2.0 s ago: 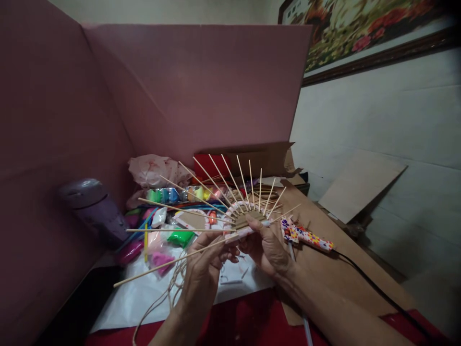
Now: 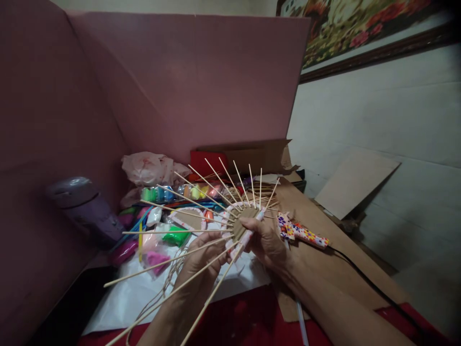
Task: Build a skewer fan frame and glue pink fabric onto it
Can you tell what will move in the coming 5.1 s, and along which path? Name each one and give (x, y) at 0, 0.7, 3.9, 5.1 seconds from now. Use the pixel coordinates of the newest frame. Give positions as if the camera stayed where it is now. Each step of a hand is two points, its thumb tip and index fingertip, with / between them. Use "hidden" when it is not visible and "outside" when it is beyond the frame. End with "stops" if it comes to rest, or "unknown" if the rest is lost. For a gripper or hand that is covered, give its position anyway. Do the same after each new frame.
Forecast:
skewer fan frame with semicircular cardboard base: (241, 221) (241, 226) (221, 227) (222, 226)
floral hot glue gun: (290, 228) (290, 228) (282, 279) (280, 279)
left hand: (227, 241)/(224, 235) (222, 233)/(229, 231) (204, 235)/(223, 215) (206, 234)/(225, 218)
right hand: (242, 220)/(244, 231) (245, 215)/(237, 218) (276, 300)/(264, 313) (275, 299)/(263, 314)

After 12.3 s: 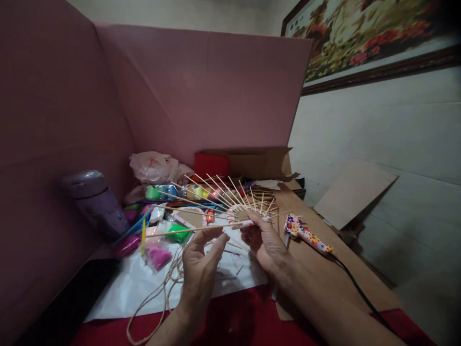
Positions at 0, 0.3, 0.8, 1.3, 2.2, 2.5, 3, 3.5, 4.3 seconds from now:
left hand: (226, 237)/(222, 230) (224, 240)/(221, 231) (224, 240)/(221, 230) (228, 240)/(226, 228) (226, 238)/(221, 238) (216, 233)/(216, 225) stops

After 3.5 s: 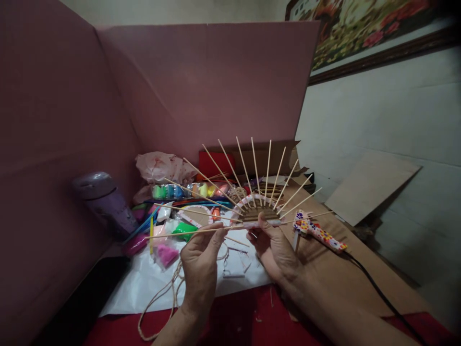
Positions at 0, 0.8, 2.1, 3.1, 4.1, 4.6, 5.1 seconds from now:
left hand: (223, 231)/(221, 225) (222, 232)/(220, 225) (224, 237)/(220, 232) (226, 235)/(221, 231) (223, 230)/(224, 234) (226, 231)/(225, 237) (228, 229)/(233, 243)
right hand: (258, 218)/(258, 217) (259, 218)/(261, 215) (268, 215)/(263, 211) (266, 216)/(260, 211) (266, 218)/(262, 214) (267, 216)/(263, 212) (272, 212)/(265, 211)

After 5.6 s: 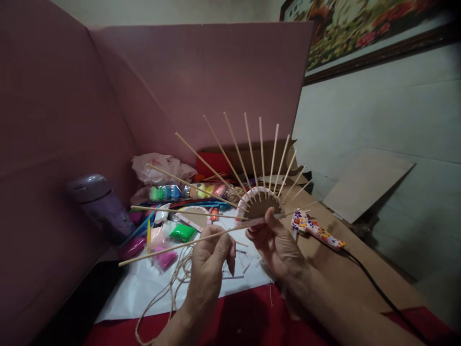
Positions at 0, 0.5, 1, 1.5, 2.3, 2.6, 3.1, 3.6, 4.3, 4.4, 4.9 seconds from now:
skewer fan frame with semicircular cardboard base: (259, 209) (257, 213) (274, 200) (288, 191) (280, 196) (272, 200) (267, 206) stops
short wooden stick: (240, 243) (240, 243) (240, 243) (240, 243) (250, 244) (239, 227) stops
left hand: (227, 235)/(230, 241) (237, 239)/(236, 240) (226, 231)/(221, 228) unknown
right hand: (270, 209)/(263, 214) (266, 209)/(263, 217) (280, 197)/(275, 205) (295, 190)/(289, 196) (287, 195)/(284, 200) (276, 203)/(277, 206) (269, 210)/(271, 210) stops

